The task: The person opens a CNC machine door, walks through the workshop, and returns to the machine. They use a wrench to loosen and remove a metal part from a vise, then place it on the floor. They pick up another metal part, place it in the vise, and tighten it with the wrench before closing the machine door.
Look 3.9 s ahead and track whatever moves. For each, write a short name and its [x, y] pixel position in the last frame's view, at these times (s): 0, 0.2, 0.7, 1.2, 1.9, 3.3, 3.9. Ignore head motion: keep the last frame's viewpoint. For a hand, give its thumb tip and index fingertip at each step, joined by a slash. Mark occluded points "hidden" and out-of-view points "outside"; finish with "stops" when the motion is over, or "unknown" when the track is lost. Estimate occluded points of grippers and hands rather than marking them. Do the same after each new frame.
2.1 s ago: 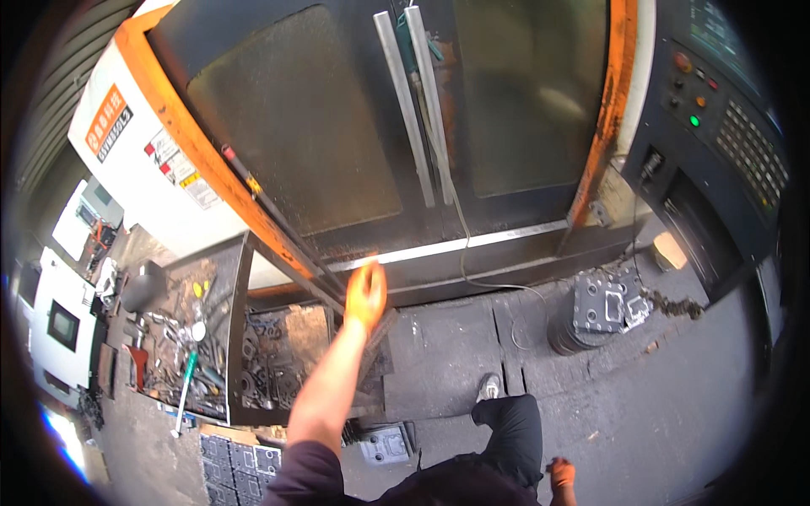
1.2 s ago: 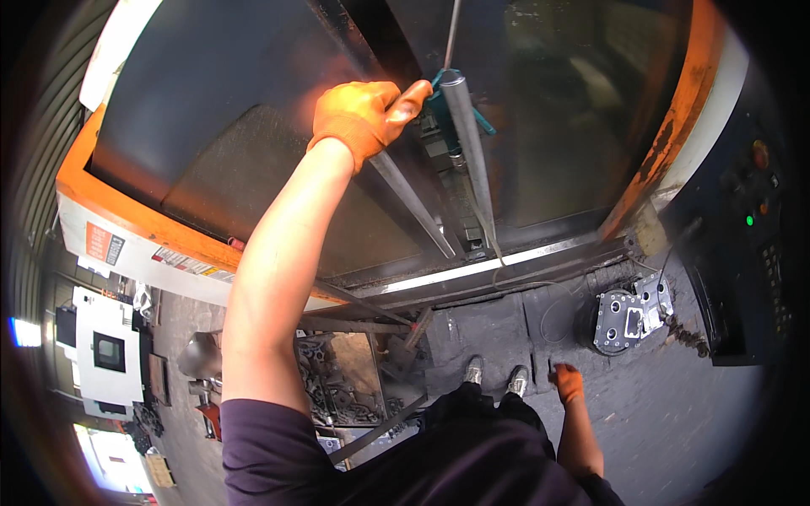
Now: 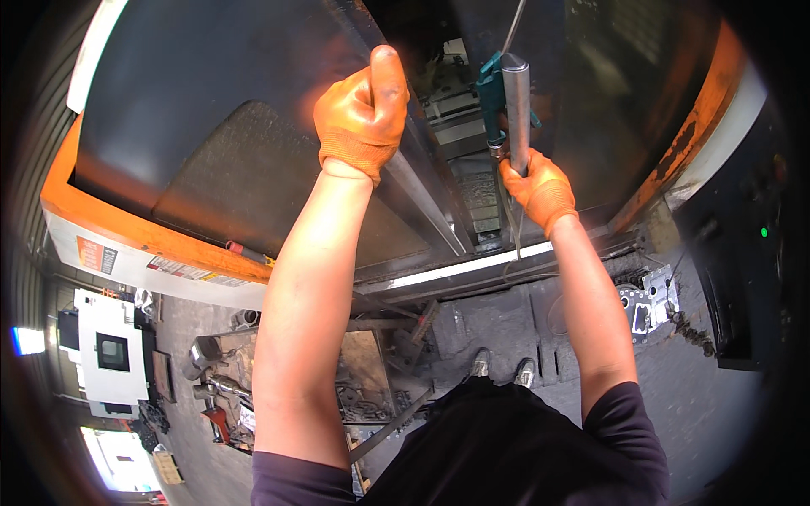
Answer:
right sliding door with straight handle (orange-trimmed machine): [601, 108] [604, 102] [610, 99] [586, 106] [543, 119] [586, 68] [586, 68]
left hand: [392, 54]/[399, 103] [392, 56]/[397, 104] [397, 54]/[399, 99] [391, 56]/[392, 107] [407, 63]/[393, 44] [433, 65]/[414, 74] [431, 46]/[402, 38]

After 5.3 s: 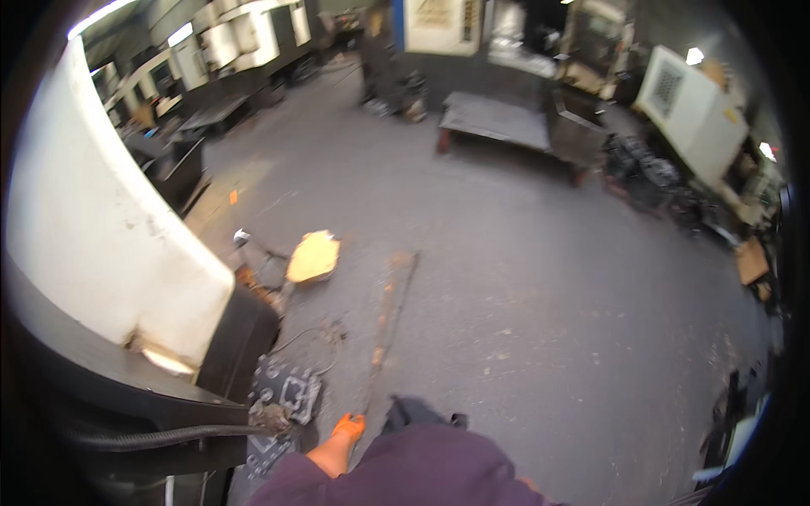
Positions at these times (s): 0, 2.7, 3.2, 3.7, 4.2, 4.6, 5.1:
left hand: [366, 420]/[360, 414] [239, 156]/[240, 158] [203, 144]/[204, 150] [187, 155]/[188, 160] [162, 152]/[162, 157] [158, 159]/[159, 163] [132, 153]/[133, 155]
right hand: [511, 475]/[511, 479] [282, 125]/[285, 126] [247, 126]/[249, 127] [211, 131]/[212, 133] [194, 132]/[195, 132] [164, 135]/[165, 137] [168, 137]/[168, 138]

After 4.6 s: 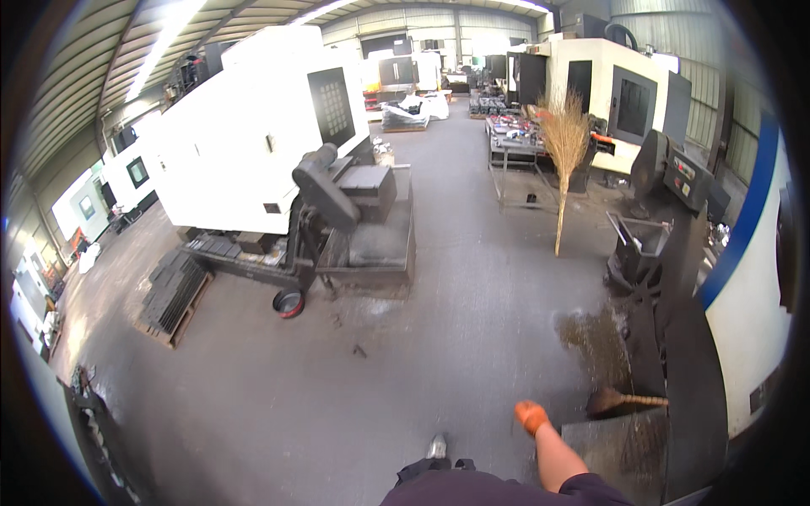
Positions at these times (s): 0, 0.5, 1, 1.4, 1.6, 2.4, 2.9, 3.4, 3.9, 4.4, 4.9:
left dark sliding door with curved handle: hidden hidden hidden hidden hidden hidden hidden hidden [583, 90] [583, 90] [550, 57]
left hand: outside [436, 257]/[435, 265] [421, 279]/[417, 288] [441, 158]/[439, 163] [440, 154]/[437, 163] [439, 129]/[437, 133] [448, 145]/[447, 148] [459, 122]/[457, 125] [497, 101]/[497, 103] [546, 82]/[548, 82] [554, 71]/[554, 73]
right hand: [533, 409]/[532, 411] [552, 380]/[550, 381] [504, 203]/[504, 209] [516, 229]/[517, 232] [509, 202]/[510, 205] [498, 162]/[498, 164] [493, 134]/[494, 135] [504, 137]/[504, 138] [522, 117]/[523, 121] [551, 75]/[554, 77] [558, 73]/[559, 72]

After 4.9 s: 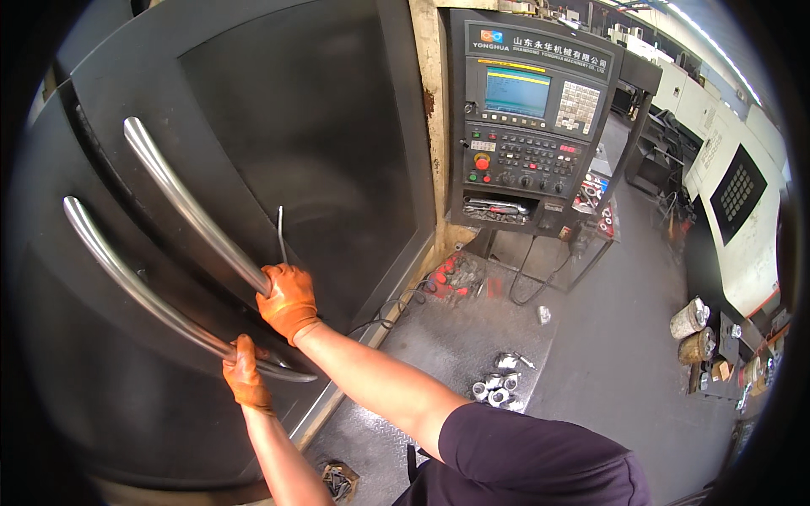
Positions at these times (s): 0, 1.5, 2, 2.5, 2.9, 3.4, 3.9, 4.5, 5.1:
left dark sliding door with curved handle: [127, 354] [116, 323] [150, 382] [159, 394] [167, 403] [176, 414] stops
right dark sliding door with curved handle: [285, 158] [332, 129] [338, 119] [358, 142] [368, 147] [397, 147] stops
steel combination wrench: hidden hidden hidden hidden hidden hidden hidden [340, 238] [297, 263]
left hand: [242, 341]/[250, 349] [278, 368]/[278, 372] [253, 430]/[250, 429] [290, 400]/[286, 397] [314, 404]/[308, 401] [305, 466]/[293, 471] [368, 476]/[363, 475] [321, 324]/[316, 317] [282, 282]/[275, 277]
right hand: [257, 289]/[260, 277] [306, 360]/[302, 352] [342, 254]/[358, 243] [385, 181]/[399, 177] [398, 178]/[410, 166] [512, 222]/[514, 222] [510, 216]/[513, 214] [340, 258]/[334, 261] [313, 230]/[312, 240]

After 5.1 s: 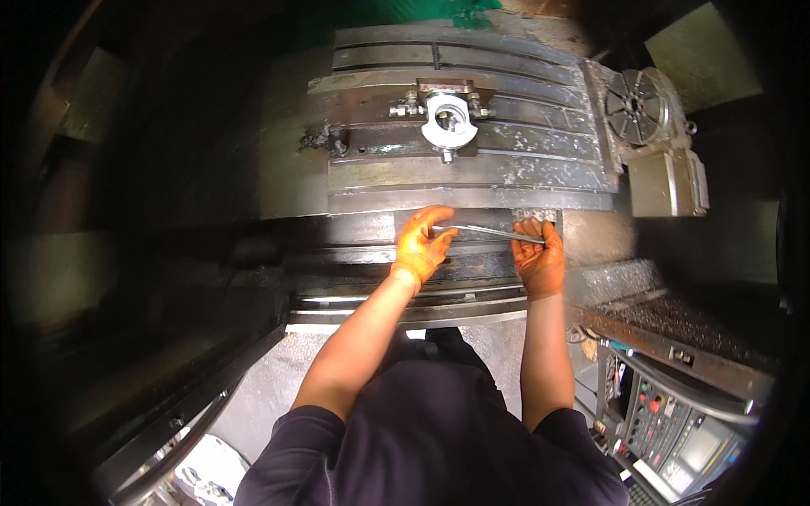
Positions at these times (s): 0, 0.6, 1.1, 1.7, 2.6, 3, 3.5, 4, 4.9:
steel combination wrench: [491, 231] [498, 183] [479, 181] [462, 174] [525, 146] [569, 142] [497, 154] [486, 155] [485, 148]
left hand: [450, 232]/[449, 214] [490, 162]/[491, 168] [476, 160]/[477, 165] [464, 156]/[459, 162] [489, 134]/[499, 136] [471, 179]/[468, 183] [432, 159]/[462, 164] [437, 164]/[456, 168] [394, 100]/[399, 118]
right hand: [549, 223]/[532, 219] [547, 180]/[530, 186] [515, 170]/[501, 177] [487, 168]/[483, 172] [551, 115]/[542, 127] [562, 132]/[553, 135] [503, 167]/[490, 157] [487, 171]/[481, 160] [475, 165]/[443, 168]

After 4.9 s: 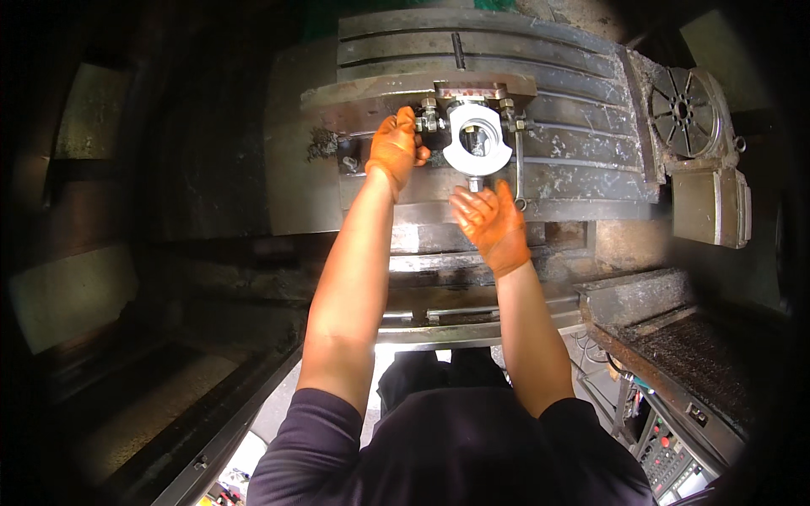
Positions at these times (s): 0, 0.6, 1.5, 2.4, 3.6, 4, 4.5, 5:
steel clamping nut: [476, 185] [476, 189] [475, 188] [474, 188] [476, 187] [475, 191] [478, 185] [537, 176]
left hand: [409, 108]/[417, 128] [423, 108]/[424, 130] [414, 115]/[422, 124] [409, 113]/[415, 113] [443, 164]/[470, 159] [444, 163]/[471, 159] [452, 170]/[481, 168] [443, 177]/[449, 163]
right hand: [507, 184]/[471, 185] [493, 183]/[475, 177] [502, 183]/[476, 180] [509, 177]/[472, 175] [504, 193]/[497, 174] [512, 199]/[500, 179] [482, 208]/[480, 189] [535, 178]/[539, 173]

